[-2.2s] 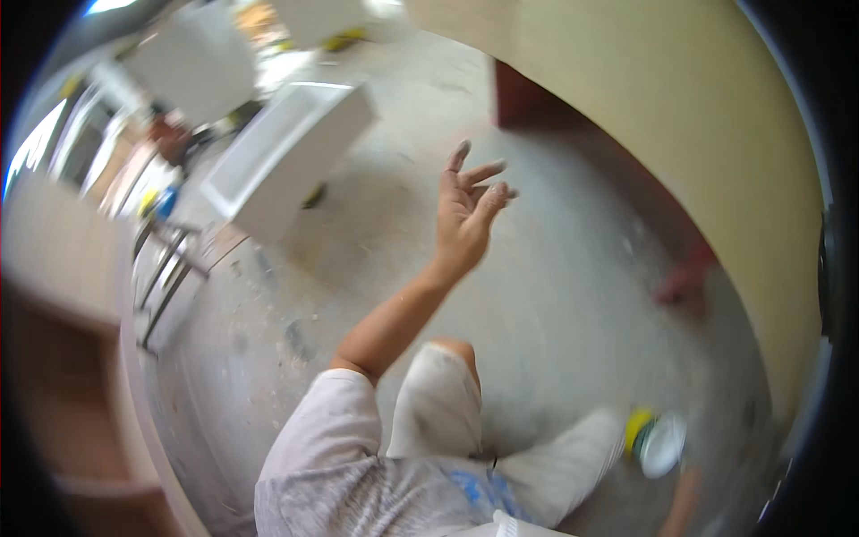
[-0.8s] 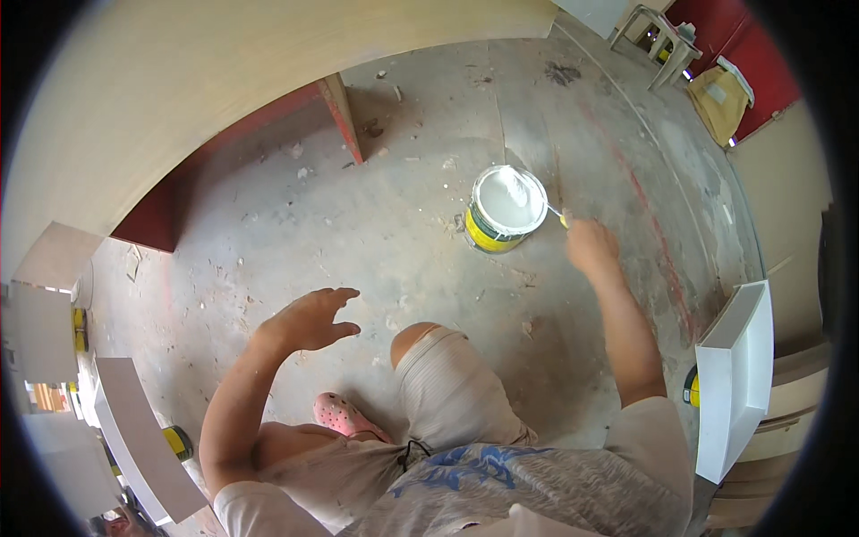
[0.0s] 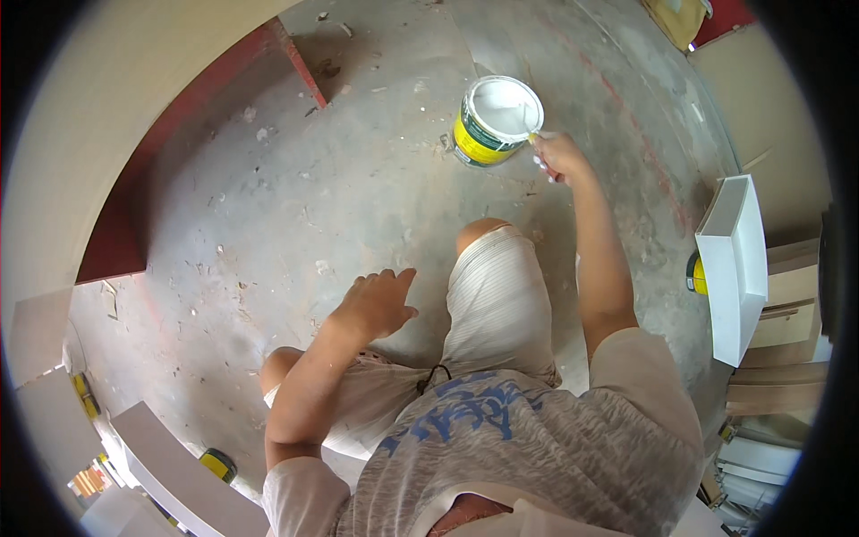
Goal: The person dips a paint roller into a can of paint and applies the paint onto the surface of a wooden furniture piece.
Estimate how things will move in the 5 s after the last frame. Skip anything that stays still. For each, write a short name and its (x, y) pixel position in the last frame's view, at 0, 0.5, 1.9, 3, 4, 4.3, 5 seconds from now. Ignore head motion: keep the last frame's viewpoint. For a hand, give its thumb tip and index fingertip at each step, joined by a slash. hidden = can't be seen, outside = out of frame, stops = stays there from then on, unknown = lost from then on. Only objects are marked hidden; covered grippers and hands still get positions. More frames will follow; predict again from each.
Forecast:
small paint roller with yellow and red handle: (525, 122) (531, 116) (332, 16) outside outside (516, 26) outside
left hand: (414, 308)/(410, 269) (392, 313)/(387, 270) (371, 324)/(357, 280) (387, 325)/(379, 288) (379, 326)/(373, 287) (379, 330)/(377, 289) (404, 337)/(398, 298)
right hand: (535, 136)/(536, 151) (536, 174)/(534, 158) (378, 83)/(378, 57) (587, 22)/outside (515, 29)/(531, 9) (525, 77)/(532, 66) (544, 14)/(551, 5)

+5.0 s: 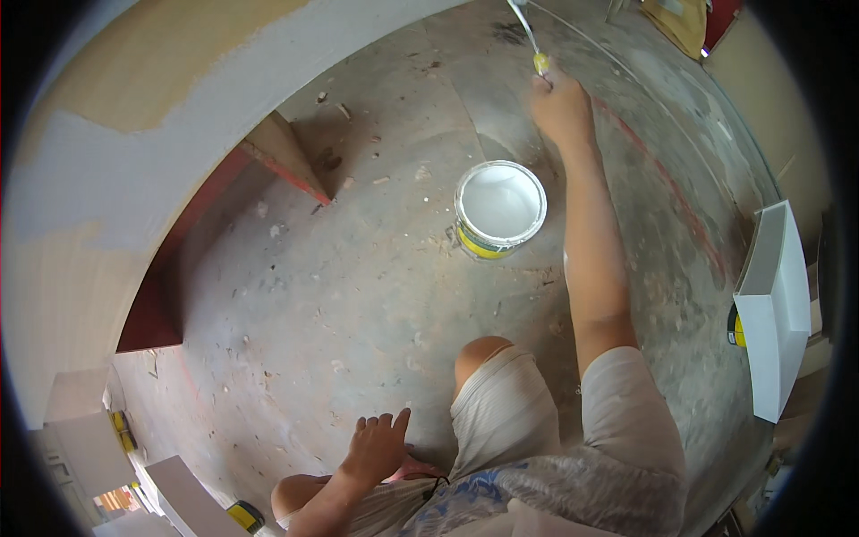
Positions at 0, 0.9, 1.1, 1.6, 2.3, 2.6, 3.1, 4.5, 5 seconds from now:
small paint roller with yellow and red handle: (529, 30) (495, 18) (487, 53) (463, 43) (170, 75) (199, 52) (452, 13) (174, 229) (448, 70)
left hand: (408, 443)/(403, 408) (412, 435)/(418, 406) (405, 443)/(404, 404) (402, 436)/(402, 395) (400, 427)/(406, 396) (396, 431)/(399, 397) (406, 423)/(412, 390) (351, 463)/(334, 427) (367, 435)/(352, 397)
right hand: (539, 77)/(548, 59) (510, 93)/(525, 59) (505, 125)/(517, 92) (525, 112)/(516, 75) (280, 58)/(218, 55) (311, 30)/(251, 22) (559, 49)/(527, 22) (234, 192)/(189, 211) (546, 92)/(511, 69)

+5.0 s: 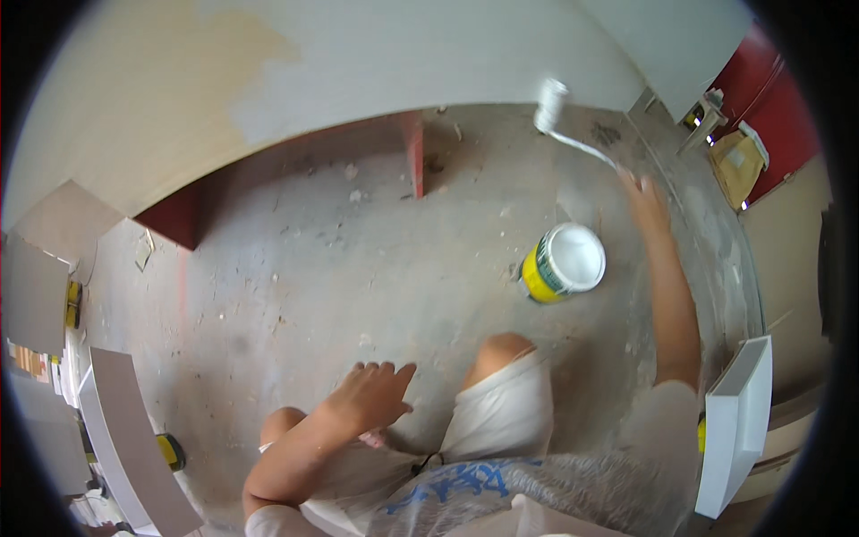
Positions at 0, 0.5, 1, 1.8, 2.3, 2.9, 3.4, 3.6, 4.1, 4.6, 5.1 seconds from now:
small paint roller with yellow and red handle: (580, 146) (439, 28) (624, 80) (634, 129) (647, 138) (504, 53) outside outside outside outside hidden
left hand: (407, 403)/(407, 361) (434, 392)/(435, 353) (375, 419)/(381, 377) (391, 394)/(395, 361) (390, 385)/(401, 345) (402, 389)/(413, 348) (402, 394)/(411, 356) (403, 389)/(409, 351) (402, 392)/(410, 351) (384, 380)/(391, 334) (375, 366)/(379, 322)
right hand: (634, 192)/(621, 167) (500, 99)/(515, 88) (604, 138)/(610, 139) (593, 161)/(580, 171) (637, 162)/(642, 184) (459, 115)/(466, 136) (494, 57)/(507, 57) outside (444, 25)/(466, 15) (213, 14)/outside (164, 9)/outside

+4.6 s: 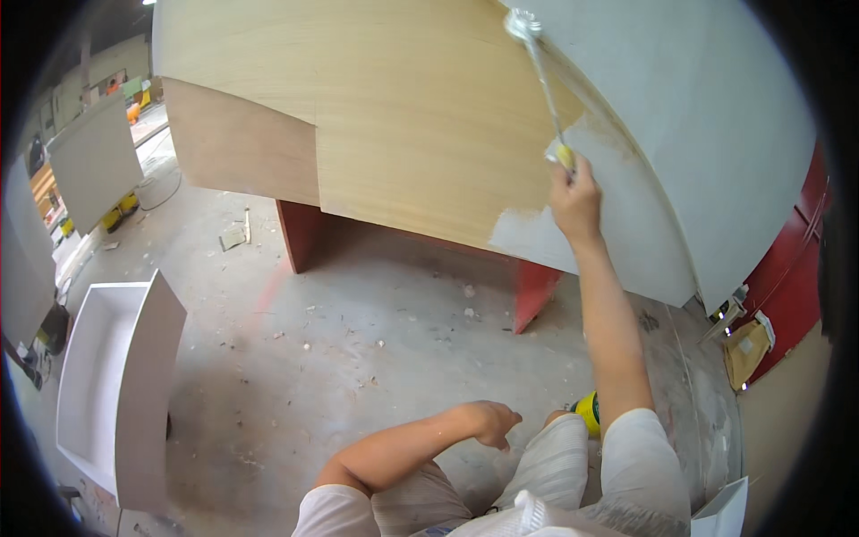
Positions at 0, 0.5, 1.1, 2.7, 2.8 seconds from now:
small paint roller with yellow and red handle: (545, 87) (521, 69) (542, 64) (621, 187) (644, 200)
left hand: (504, 447)/(512, 418) (495, 437)/(500, 408) stops
right hand: (557, 161)/(565, 150) (539, 125)/(552, 116) (555, 138)/(567, 121) (608, 241)/(615, 227) (620, 259)/(623, 248)

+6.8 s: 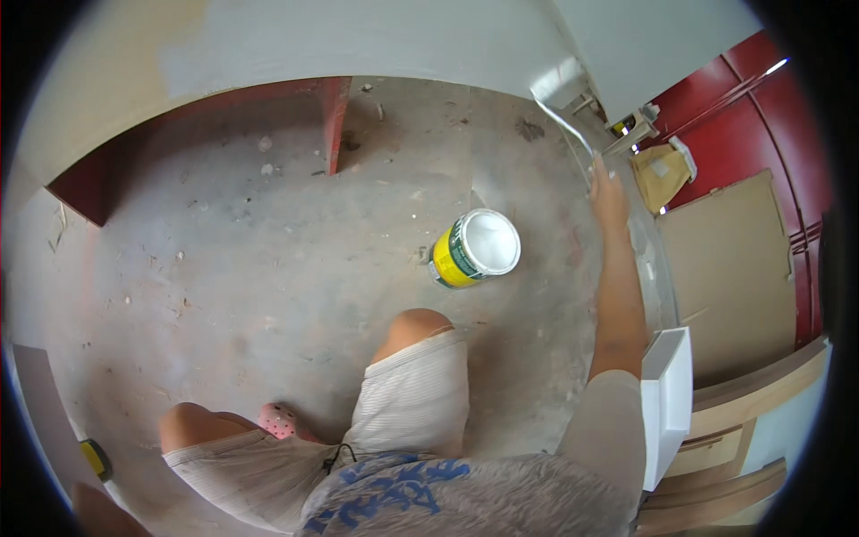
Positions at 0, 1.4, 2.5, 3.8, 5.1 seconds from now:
small paint roller with yellow and red handle: (566, 128) outside (491, 77) (492, 121) (463, 129)
right hand: (592, 171)/(594, 150) outside (537, 134)/(539, 108) (507, 155)/(514, 158) (492, 178)/(494, 182)

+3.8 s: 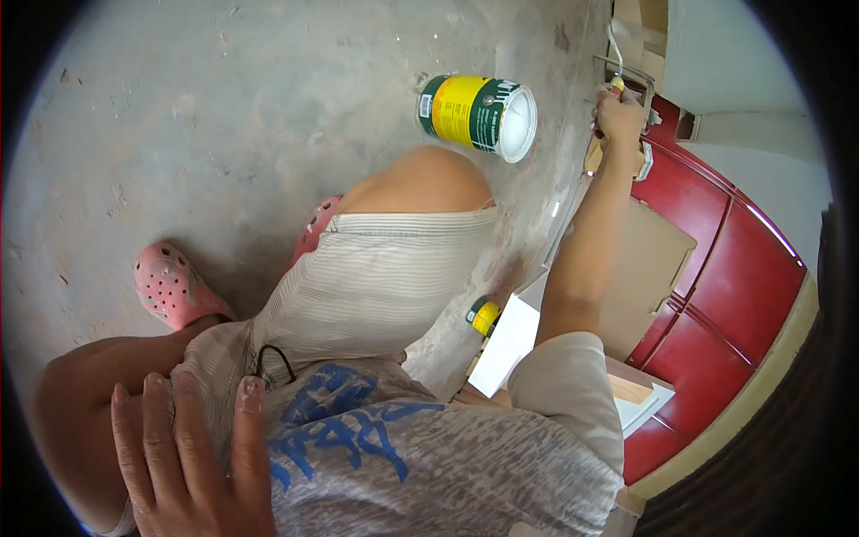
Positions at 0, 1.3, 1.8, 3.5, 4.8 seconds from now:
small paint roller with yellow and red handle: (616, 51) (608, 41) outside (515, 165) hidden
left hand: (220, 445)/(234, 383) (229, 440)/(239, 367) (243, 442)/(249, 374) outside unknown
right hand: (598, 83)/(602, 90) (592, 98)/(585, 99) (523, 57)/(508, 69) (528, 179)/(533, 172) (455, 186)/(452, 183)

